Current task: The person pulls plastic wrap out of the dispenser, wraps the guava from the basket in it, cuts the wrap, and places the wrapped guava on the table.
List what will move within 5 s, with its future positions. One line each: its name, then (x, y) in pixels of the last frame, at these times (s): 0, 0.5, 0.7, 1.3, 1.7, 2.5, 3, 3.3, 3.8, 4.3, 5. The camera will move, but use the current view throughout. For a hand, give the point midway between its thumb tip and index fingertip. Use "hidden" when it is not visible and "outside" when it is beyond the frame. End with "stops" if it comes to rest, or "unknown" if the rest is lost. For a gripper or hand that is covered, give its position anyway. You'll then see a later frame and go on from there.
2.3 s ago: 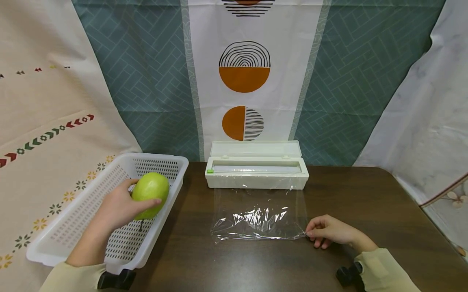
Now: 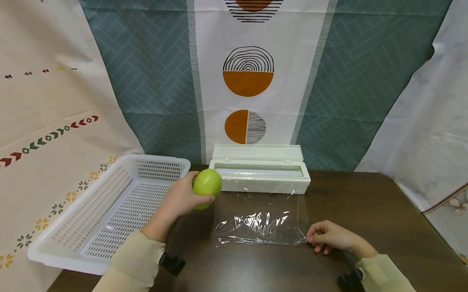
green guava: (207, 188) (219, 189) (224, 190) (240, 194) (251, 199) (265, 206) (266, 208) (267, 211) (265, 212) stops
left hand: (204, 185) (216, 187) (221, 190) (238, 196) (248, 200) (261, 207) (262, 208) (263, 209) (259, 212) (248, 215) (235, 226)

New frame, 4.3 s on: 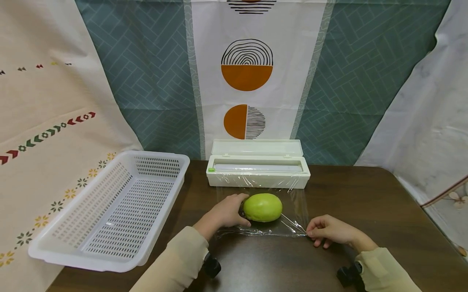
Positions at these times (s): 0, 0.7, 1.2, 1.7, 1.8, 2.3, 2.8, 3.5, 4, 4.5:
clear plastic wrap sheet: (263, 213) (263, 213) (263, 213) (263, 212) (263, 211) (263, 208) (262, 207) (261, 207) (260, 206) (261, 200)
left hand: (248, 211) (235, 222) (226, 236) (225, 232) (226, 232) (225, 225) (225, 218) (225, 217) (232, 212) (254, 203)
right hand: (307, 236) (307, 236) (308, 236) (309, 236) (309, 236) (311, 225) (304, 208) (266, 215) (264, 207) (261, 200)

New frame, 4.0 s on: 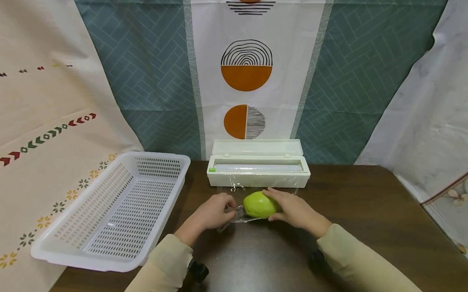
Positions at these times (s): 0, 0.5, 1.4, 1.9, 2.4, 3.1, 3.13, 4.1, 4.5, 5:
green guava: (262, 205) (262, 200) (266, 198) (263, 193) (260, 186) (258, 183) (258, 183) (263, 179) (264, 174) (262, 169)
clear plastic wrap sheet: (261, 205) (262, 200) (264, 196) (263, 191) (257, 186) (256, 184) (256, 184) (263, 178) (264, 174) (262, 169)
left hand: (233, 212) (255, 203) (263, 197) (261, 190) (256, 181) (254, 179) (254, 178) (258, 176) (257, 174) (254, 171)
right hand: (264, 206) (262, 199) (266, 193) (269, 201) (264, 195) (261, 186) (261, 186) (262, 178) (262, 174) (260, 171)

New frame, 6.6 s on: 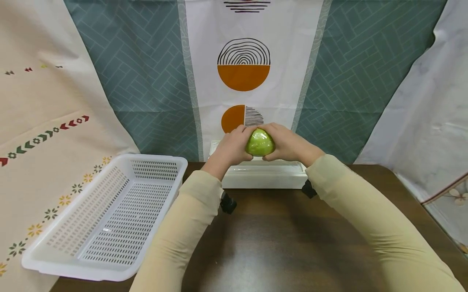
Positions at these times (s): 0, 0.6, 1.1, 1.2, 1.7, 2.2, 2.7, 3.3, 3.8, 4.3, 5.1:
green guava: (260, 143) (261, 140) (263, 136) (263, 135) (265, 130) (268, 126) (270, 147) (269, 185) (267, 209) (267, 223) (267, 227)
clear plastic wrap sheet: (260, 146) (261, 144) (263, 141) (263, 140) (265, 137) (267, 134) (270, 151) (269, 185) (267, 205) (265, 206) (264, 209)
left hand: (253, 142) (256, 139) (256, 136) (256, 135) (258, 129) (260, 125) (263, 148) (263, 188) (261, 212) (262, 228) (255, 227)
right hand: (257, 144) (260, 141) (260, 138) (260, 136) (263, 131) (267, 127) (270, 150) (267, 191) (264, 214) (264, 226) (264, 228)

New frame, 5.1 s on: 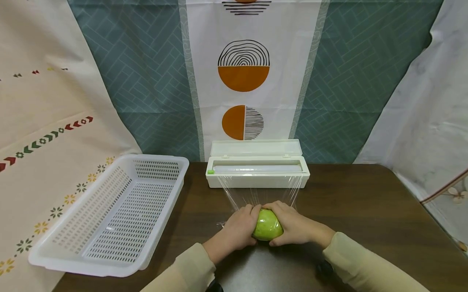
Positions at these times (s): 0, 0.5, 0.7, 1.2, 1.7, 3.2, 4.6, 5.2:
green guava: (267, 225) (267, 223) (266, 222) (265, 220) (265, 217) (265, 210) (264, 204) (265, 201)
clear plastic wrap sheet: (264, 207) (264, 207) (264, 206) (264, 206) (263, 205) (263, 203) (263, 198) (264, 196)
left hand: (255, 225) (254, 224) (254, 224) (256, 220) (258, 218) (258, 210) (259, 204) (260, 203)
right hand: (264, 226) (265, 221) (264, 224) (263, 221) (262, 217) (264, 207) (263, 205) (266, 201)

